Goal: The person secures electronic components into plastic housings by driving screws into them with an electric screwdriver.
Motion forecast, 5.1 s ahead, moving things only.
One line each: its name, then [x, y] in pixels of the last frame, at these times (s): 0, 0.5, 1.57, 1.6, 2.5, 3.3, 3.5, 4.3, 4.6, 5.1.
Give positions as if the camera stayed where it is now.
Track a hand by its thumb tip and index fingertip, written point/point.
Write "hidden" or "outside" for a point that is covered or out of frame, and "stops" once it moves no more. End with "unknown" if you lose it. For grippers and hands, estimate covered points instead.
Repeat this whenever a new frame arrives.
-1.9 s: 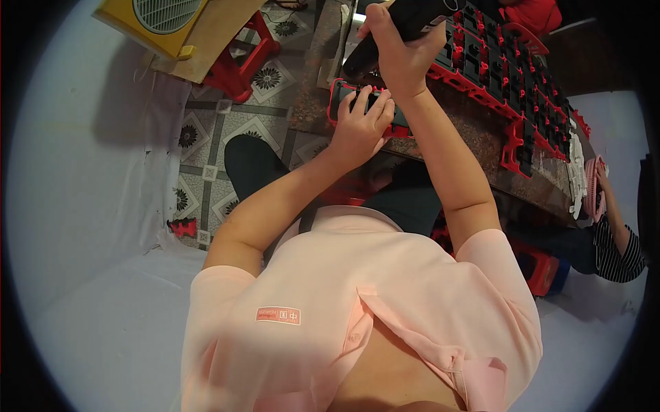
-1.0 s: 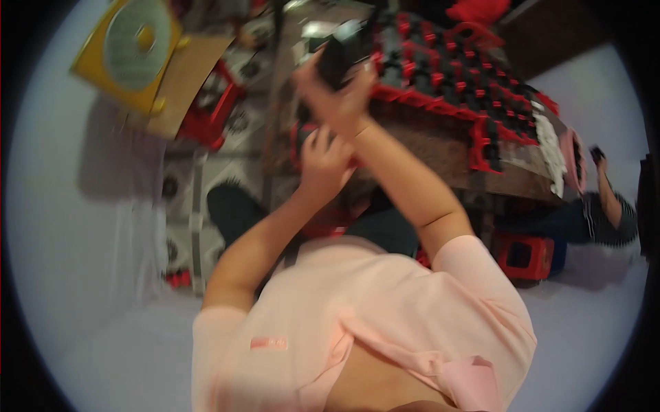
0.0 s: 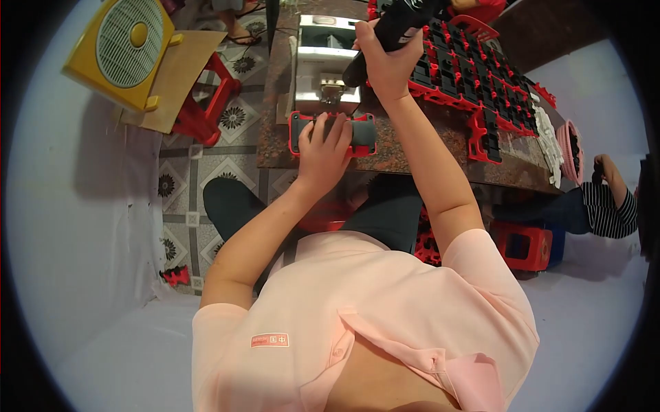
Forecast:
black electric screwdriver: [390, 33] [377, 44] [311, 82] [309, 82] [350, 51] [385, 62] [371, 58] [409, 92] [417, 104] [379, 71]
red and black plastic housing: [332, 135] [332, 135] [332, 136] [332, 136] [315, 141] [311, 142] stops
left hand: [344, 152]/[347, 122] [344, 153]/[353, 120] [352, 149]/[355, 125] [352, 148]/[355, 124] [330, 158]/[334, 124] [325, 157]/[328, 123] [324, 158]/[328, 124] [323, 156]/[327, 121] [326, 157]/[330, 125] [318, 159]/[326, 119]
right hand: [350, 25]/[376, 19] [343, 37]/[364, 30] [270, 91]/[285, 71] [266, 93]/[280, 75] [331, 17]/[348, 22] [355, 47]/[372, 46] [346, 46]/[361, 42] [411, 65]/[411, 74] [386, 94]/[398, 76] [341, 89]/[368, 56]

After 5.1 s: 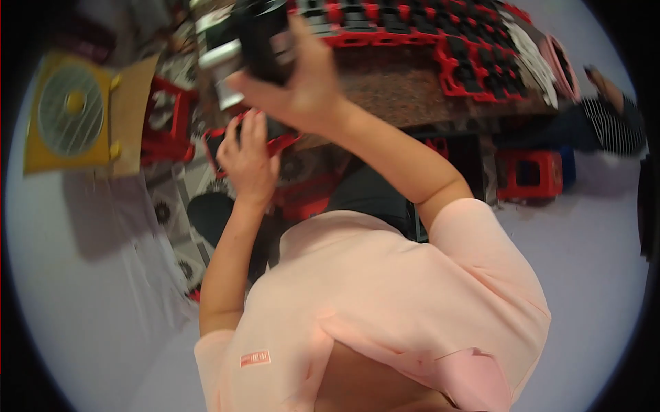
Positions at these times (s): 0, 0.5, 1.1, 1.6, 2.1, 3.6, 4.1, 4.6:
black electric screwdriver: [266, 46] [540, 101] [518, 86] [491, 91] [497, 57] outside [241, 22] [226, 31]
red and black plastic housing: [253, 139] [447, 165] hidden hidden hidden hidden hidden hidden
red and black plastic housing: [460, 67] [460, 67] [465, 74] [396, 85] [342, 89] [277, 123] [279, 125] [280, 119]
left hand: [272, 151]/[259, 111] [441, 181]/[471, 165] [453, 102]/[473, 90] [379, 123]/[397, 100] [305, 123]/[325, 100] [301, 138]/[292, 103] [293, 134]/[296, 105] [294, 134]/[298, 101]
right hand: [229, 89]/[249, 36] [526, 80]/[531, 81] [508, 72]/[513, 78] [478, 78]/[481, 79] [475, 34]/[485, 37] [220, 17]/outside [195, 49]/[221, 19] [187, 29]/[212, 19]

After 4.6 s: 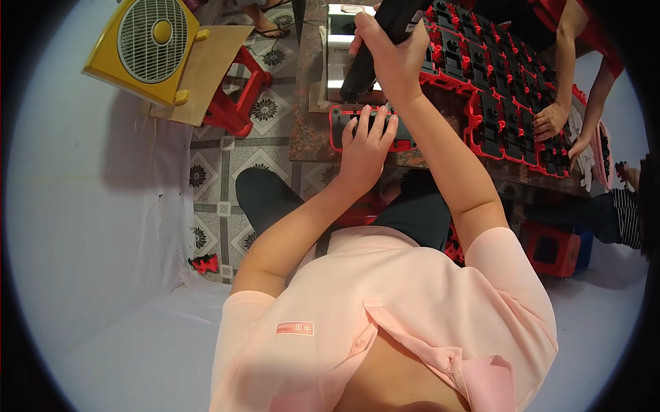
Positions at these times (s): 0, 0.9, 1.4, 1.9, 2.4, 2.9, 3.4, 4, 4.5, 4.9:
black electric screwdriver: [382, 36] [351, 41] [387, 36] [403, 37] [404, 40] [400, 46] [384, 73] [383, 59] [385, 46] [419, 53]
red and black plastic housing: [372, 128] [372, 131] [375, 129] [374, 130] [375, 129] [375, 128] [373, 129] [374, 128] [339, 131] [337, 132]
left hand: [376, 145]/[393, 118] [385, 145]/[395, 126] [381, 145]/[395, 118] [380, 145]/[395, 118] [381, 143]/[396, 117] [380, 144]/[395, 117] [387, 142]/[396, 120] [384, 140]/[394, 116] [357, 152]/[358, 116] [359, 146]/[358, 113]
right hand: [352, 17]/[372, 20] [318, 51]/[332, 34] [364, 10]/[379, 17] [376, 18]/[394, 26] [379, 22]/[395, 28] [392, 7]/[399, 21] [348, 70]/[362, 50] [356, 42]/[370, 40] [370, 28]/[387, 25] [399, 14]/[413, 29]

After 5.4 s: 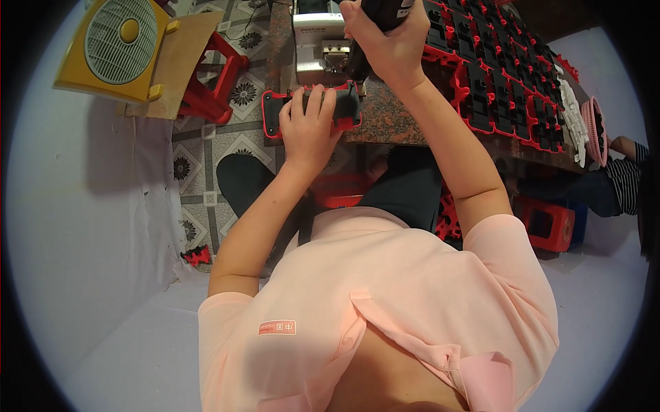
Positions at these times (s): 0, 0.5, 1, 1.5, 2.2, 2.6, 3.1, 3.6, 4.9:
black electric screwdriver: [378, 21] [358, 12] [397, 42] [411, 61] [353, 49] [587, 180] [565, 161] [379, 9] [338, 15]
red and black plastic housing: [311, 110] [312, 110] [310, 112] [306, 115] [301, 117] [466, 181] hidden hidden hidden
red and black plastic housing: [474, 97] [474, 97] [474, 97] [474, 97] [474, 97] [474, 97] [437, 115] [336, 110] [341, 107]
right hand: outside outside [383, 3]/[390, 15] [349, 60]/[376, 50] [318, 83]/[351, 29] [603, 171]/[604, 161] [567, 139]/[578, 129] outside outside/[323, 5]

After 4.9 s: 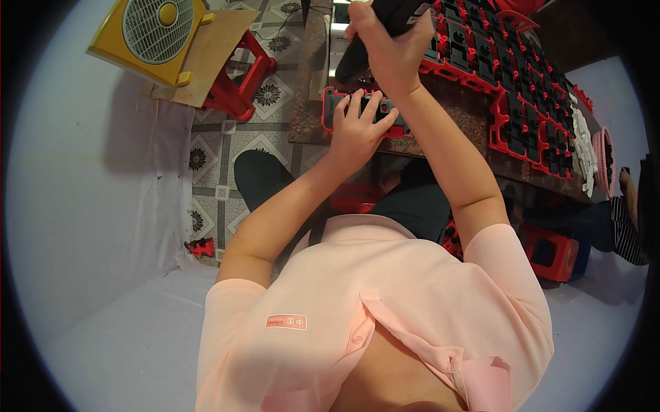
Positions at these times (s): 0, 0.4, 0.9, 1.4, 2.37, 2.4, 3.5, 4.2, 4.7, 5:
black electric screwdriver: [379, 26] [345, 26] [409, 19] [392, 22] [364, 55] [363, 55] [348, 56] [385, 27] [425, 43] [408, 40]
red and black plastic housing: [366, 113] [366, 114] [367, 112] [369, 115] [366, 116] [366, 116] [364, 115] [343, 119] stops
left hand: [379, 130]/[394, 113] [380, 126]/[393, 116] [379, 128]/[395, 111] [380, 132]/[398, 112] [388, 124]/[394, 108] [389, 123]/[393, 106] [387, 127]/[395, 107] [358, 137]/[372, 115] stops
right hand: [347, 1]/[367, 16] [301, 30]/[321, 20] [412, 7]/[415, 16] outside [317, 46]/[343, 34] [318, 46]/[344, 34] [307, 65]/[320, 47] outside [401, 14]/[417, 23] [376, 20]/[397, 9]

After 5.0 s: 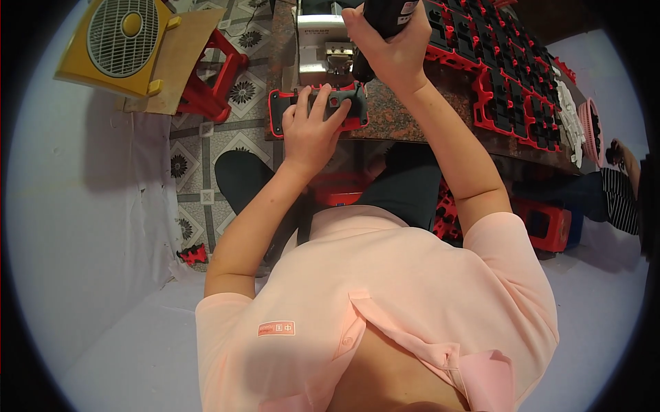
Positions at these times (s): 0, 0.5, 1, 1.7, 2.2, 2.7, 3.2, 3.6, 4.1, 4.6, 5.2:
black electric screwdriver: [382, 21] [355, 14] [416, 49] [400, 52] [578, 178] [570, 188] [463, 48] [382, 17] [377, 9] [369, 6] [328, 11]
red and black plastic housing: [318, 110] [318, 111] [316, 112] [315, 111] [429, 149] hidden hidden hidden hidden hidden hidden
red and black plastic housing: [493, 101] [493, 101] [493, 101] [493, 101] [493, 101] [483, 110] [328, 106] [332, 105] [337, 89] [339, 103] [341, 102]
left hand: [335, 126]/[347, 102] [333, 129]/[347, 101] [332, 129]/[347, 101] [331, 126]/[344, 101] [422, 167]/[452, 157] [471, 137]/[479, 132] [282, 121]/[309, 110] [336, 120]/[351, 93] [338, 103]/[357, 79] [355, 122]/[361, 90] [355, 121]/[365, 87]
right hand: [344, 2]/outside outside [395, 12]/[400, 30] [345, 63]/[370, 39] [581, 164]/[584, 155] [585, 178]/[589, 171] [432, 24]/[443, 24] [336, 13]/outside outside outside outside

